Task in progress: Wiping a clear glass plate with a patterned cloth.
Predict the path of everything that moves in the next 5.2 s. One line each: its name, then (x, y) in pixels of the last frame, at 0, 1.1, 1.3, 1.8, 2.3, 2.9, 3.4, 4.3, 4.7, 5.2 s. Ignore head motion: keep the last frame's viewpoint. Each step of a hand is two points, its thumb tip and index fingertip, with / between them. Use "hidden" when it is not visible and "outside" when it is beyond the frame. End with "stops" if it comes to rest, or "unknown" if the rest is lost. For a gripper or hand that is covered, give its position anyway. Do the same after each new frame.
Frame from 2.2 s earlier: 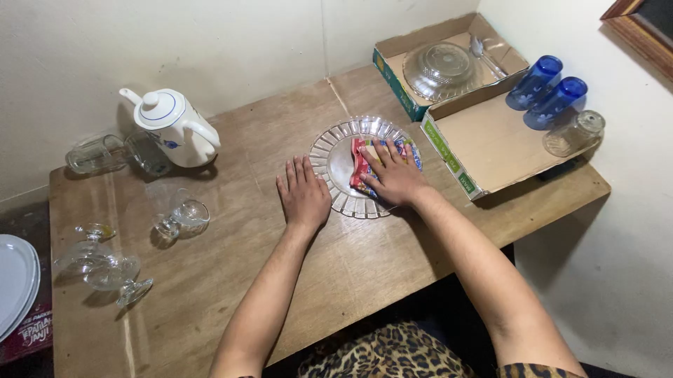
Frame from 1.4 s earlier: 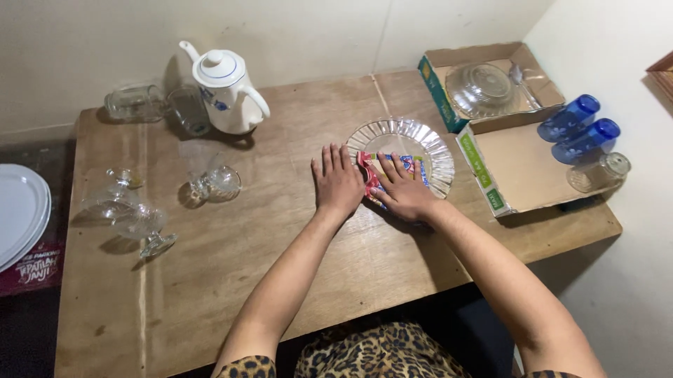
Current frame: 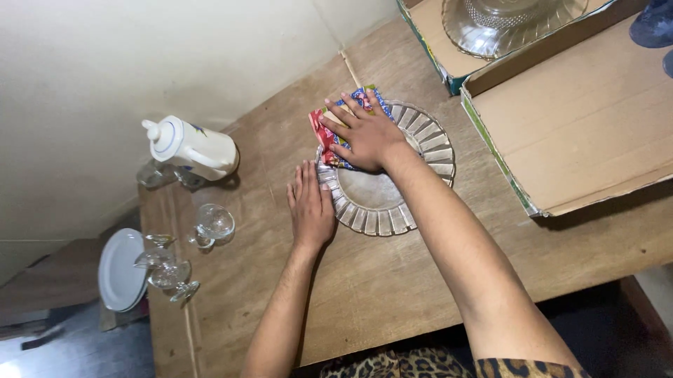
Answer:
colorful patterned cloth: (347, 128) (382, 133) (390, 147) (342, 185) (315, 157) (320, 134) (358, 144) (358, 209) (332, 199) (312, 163)
left hand: (326, 188)/(313, 162) (314, 175)/(296, 154) (321, 178)/(302, 155) (306, 198)/(289, 175) (305, 199)/(286, 179) (290, 202)/(275, 179) (288, 191)/(282, 165) (300, 185)/(298, 163) (299, 190)/(303, 170) (295, 191)/(297, 175)
right hand: (331, 149)/(321, 120) (358, 151)/(356, 118) (368, 169)/(364, 133) (334, 212)/(321, 179) (304, 180)/(295, 151) (299, 160)/(296, 132) (329, 160)/(334, 133) (333, 233)/(335, 194) (314, 221)/(312, 191) (303, 180)/(294, 152)

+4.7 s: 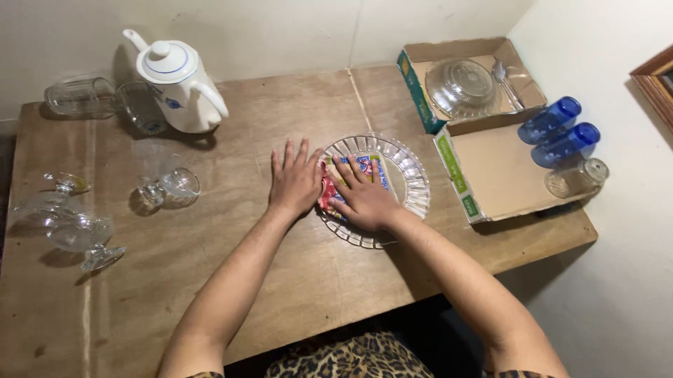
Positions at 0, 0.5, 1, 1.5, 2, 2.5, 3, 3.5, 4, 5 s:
colorful patterned cloth: (353, 185) (338, 146) (350, 114) (354, 119) (367, 147) (381, 186) (388, 177) (341, 157) (336, 135) (388, 174)
left hand: (318, 167)/(321, 151) (314, 167)/(314, 154) (331, 169)/(315, 137) (326, 172)/(323, 144) (338, 167)/(334, 142) (338, 177)/(339, 152) (329, 184)/(327, 156) (320, 181)/(314, 152) (321, 180)/(307, 150) (316, 178)/(320, 151)
right hand: (330, 201)/(328, 173) (324, 160)/(318, 131) (330, 114)/(333, 96) (337, 115)/(338, 99) (346, 156)/(346, 136) (363, 202)/(357, 174) (369, 192)/(367, 163) (330, 176)/(322, 149) (318, 148)/(317, 124) (370, 191)/(367, 162)

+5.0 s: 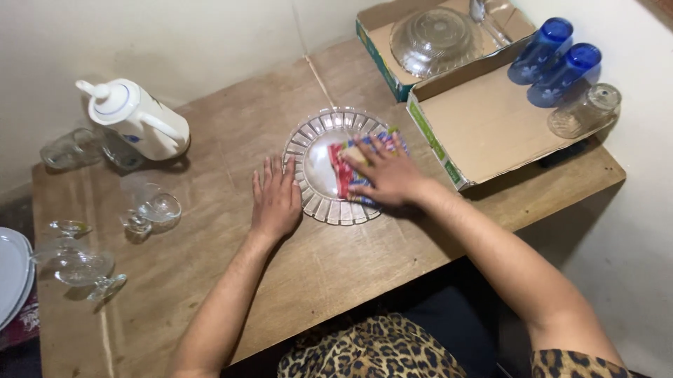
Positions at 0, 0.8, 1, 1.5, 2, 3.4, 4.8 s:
colorful patterned cloth: (366, 167) (311, 125) (309, 135) (317, 155) (345, 188) (318, 158) (332, 175)
left hand: (294, 187)/(293, 158) (297, 186)/(285, 154) (298, 186)/(286, 153) (302, 182)/(288, 149) (299, 184)/(290, 153) (301, 188)/(283, 162) (308, 199)/(296, 168)
right hand: (347, 190)/(344, 159) (291, 146)/(292, 116) (289, 155)/(289, 126) (303, 175)/(297, 151) (339, 207)/(327, 184) (302, 179)/(295, 151) (320, 197)/(307, 168)

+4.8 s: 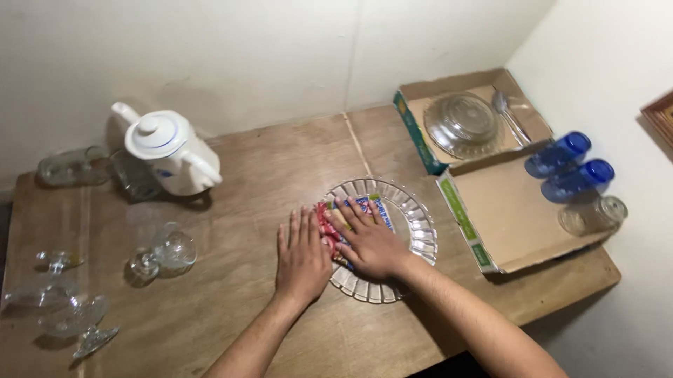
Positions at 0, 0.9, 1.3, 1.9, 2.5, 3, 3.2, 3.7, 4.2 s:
colorful patterned cloth: (352, 226) (410, 225) (414, 262) (367, 244) (356, 205) (376, 202) (390, 210) (415, 255) (389, 261)
left hand: (323, 246)/(316, 212) (331, 247)/(326, 216) (332, 240)/(324, 211) (336, 247)/(328, 216) (340, 251)/(330, 220) (337, 252)/(332, 220) (341, 251)/(337, 220) (337, 247)/(329, 217) (347, 246)/(335, 218)
right hand: (337, 247)/(326, 214) (389, 239)/(392, 205) (401, 280)/(394, 247) (358, 264)/(346, 236) (345, 218)/(337, 190) (361, 216)/(358, 188) (374, 226)/(373, 196) (395, 273)/(395, 236) (374, 279)/(366, 248)

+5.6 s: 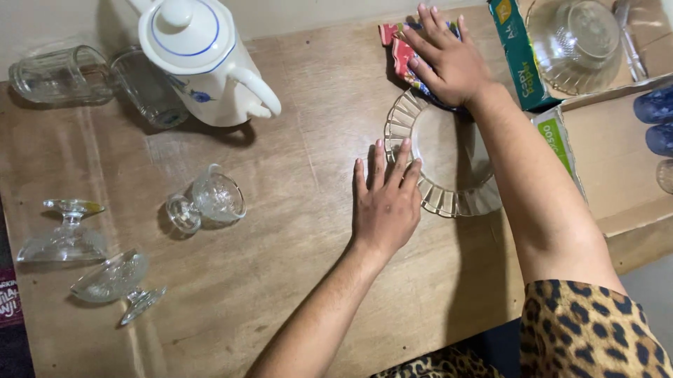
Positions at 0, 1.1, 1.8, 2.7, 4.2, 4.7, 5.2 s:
clear glass plate: (452, 149) (452, 149) (452, 149) (452, 149) (452, 149) (393, 214) (432, 202)
colorful patterned cloth: (423, 61) (453, 101) (493, 181) (429, 215) (419, 216) (418, 177) (425, 141)
left hand: (418, 190)/(415, 161) (417, 183)/(420, 154) (406, 197)/(422, 167) (384, 194)/(371, 164) (381, 269)/(361, 233) (456, 209)/(426, 169) (466, 159)/(450, 100)
right hand: (411, 61)/(404, 27) (407, 123)/(405, 80) (447, 193)/(450, 154) (403, 237)/(393, 197) (454, 146)/(459, 121) (438, 170)/(438, 157) (491, 163)/(493, 156)

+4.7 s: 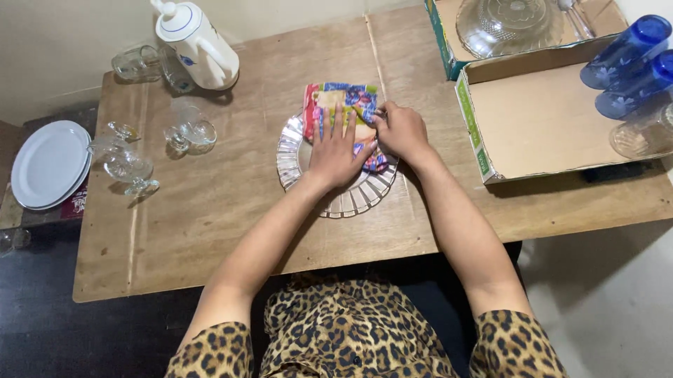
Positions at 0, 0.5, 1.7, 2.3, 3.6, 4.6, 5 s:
clear glass plate: (338, 160) (337, 129) (359, 118) (368, 110) (363, 123) (364, 103) (362, 101)
colorful patterned cloth: (345, 121) (338, 85) (356, 88) (314, 109) (345, 95) (321, 165) (311, 135)
left hand: (374, 145)/(353, 114) (371, 96)/(343, 46) (355, 90)/(322, 98) (324, 110)/(302, 118) (342, 97)/(317, 100) (331, 166)/(317, 184) (322, 133)/(309, 139)
right hand: (375, 121)/(381, 113) (387, 95)/(388, 89) (440, 93)/(438, 93) (418, 94)/(430, 98) (405, 104)/(419, 95) (393, 108)/(393, 95) (404, 101)/(401, 92)

